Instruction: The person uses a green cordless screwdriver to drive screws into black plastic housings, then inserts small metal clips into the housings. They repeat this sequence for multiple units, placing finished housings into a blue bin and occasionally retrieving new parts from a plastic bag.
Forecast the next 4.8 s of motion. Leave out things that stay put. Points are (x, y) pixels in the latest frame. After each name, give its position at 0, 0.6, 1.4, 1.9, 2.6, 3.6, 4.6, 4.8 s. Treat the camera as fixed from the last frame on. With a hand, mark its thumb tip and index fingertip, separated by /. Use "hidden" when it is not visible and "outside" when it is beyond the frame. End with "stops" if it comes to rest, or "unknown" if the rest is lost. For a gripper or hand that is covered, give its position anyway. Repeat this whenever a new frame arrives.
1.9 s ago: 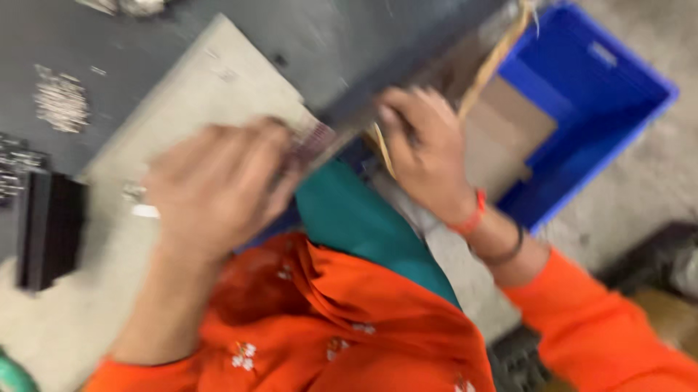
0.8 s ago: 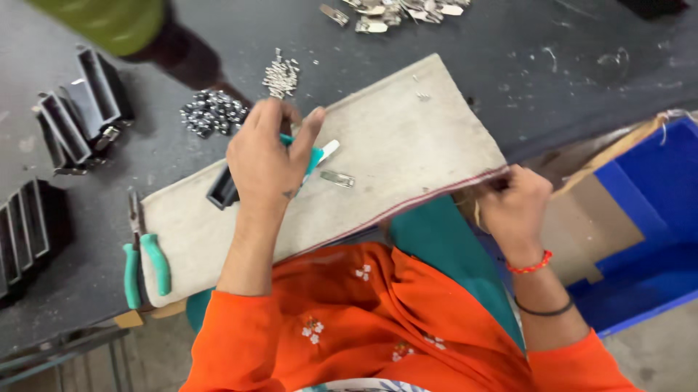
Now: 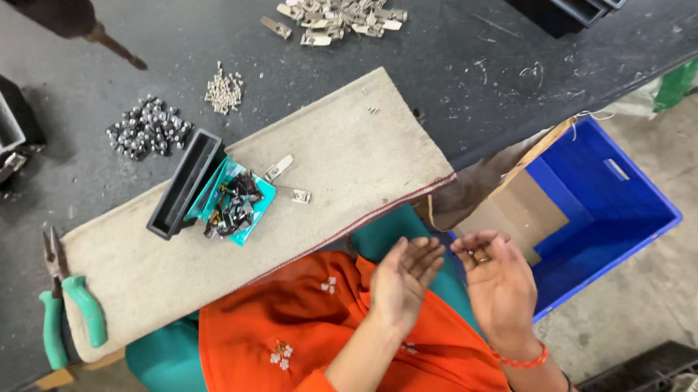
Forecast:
black plastic housing: (188, 183) (188, 183) (210, 196) (171, 193) stops
plastic bag with tan rim: (480, 183) (480, 183) (480, 183) (486, 182) (505, 168) (498, 164) stops
left hand: (407, 239)/(426, 243) (229, 244)/(203, 261) (227, 228)/(191, 222) (260, 245)/(224, 244) (430, 175)/(424, 179) (433, 160)/(422, 171) (443, 208)/(434, 217) (417, 220)/(419, 235)
right hand: (496, 245)/(477, 243) (298, 219)/(275, 194) (257, 257)/(246, 216) (469, 211)/(470, 204) (457, 181)/(460, 168) (404, 183)/(395, 155) (385, 175)/(376, 142) (388, 176)/(378, 144)

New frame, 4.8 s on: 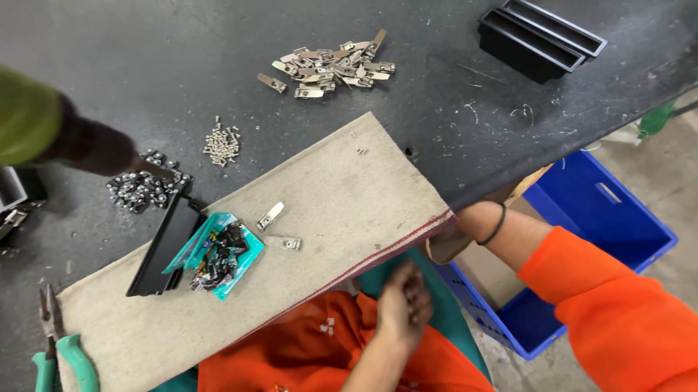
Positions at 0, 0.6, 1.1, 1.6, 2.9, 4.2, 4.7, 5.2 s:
handful of small screws: hidden hidden hidden (435, 298) (381, 315) (362, 318) (353, 331) hidden
plastic bag with tan rim: (496, 198) (488, 208) (481, 217) stops
left hand: (416, 258)/(419, 274) (397, 212)/(421, 205) (399, 220)/(425, 213) (427, 263)/(465, 262) (371, 290)/(385, 290) (346, 288)/(360, 288) (332, 304)/(349, 298) (314, 308)/(325, 308)
right hand: (386, 213)/(374, 182) (418, 260)/(398, 229) (441, 271)/(431, 248) (547, 263)/(533, 247) (379, 151)/(356, 139) (383, 243)/(374, 232) (369, 181)/(364, 168) (463, 261)/(449, 237)

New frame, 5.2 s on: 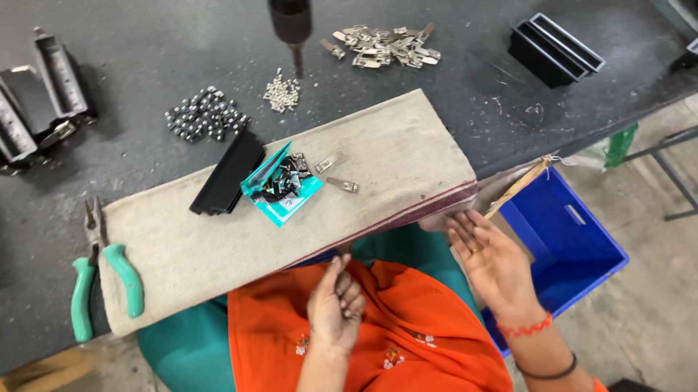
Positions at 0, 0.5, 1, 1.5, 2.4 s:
teal foil packet: (281, 185) (281, 185) (281, 185) (273, 172) (285, 290)
left hand: (334, 265)/(344, 265) (332, 251)/(334, 252) (340, 255)/(340, 260) (313, 276)/(324, 290) (303, 308)/(318, 309)
right hand: (478, 228)/(465, 209) (490, 169)/(464, 162) (486, 167)/(467, 178) (317, 186)/(270, 155) (302, 269)/(291, 257)

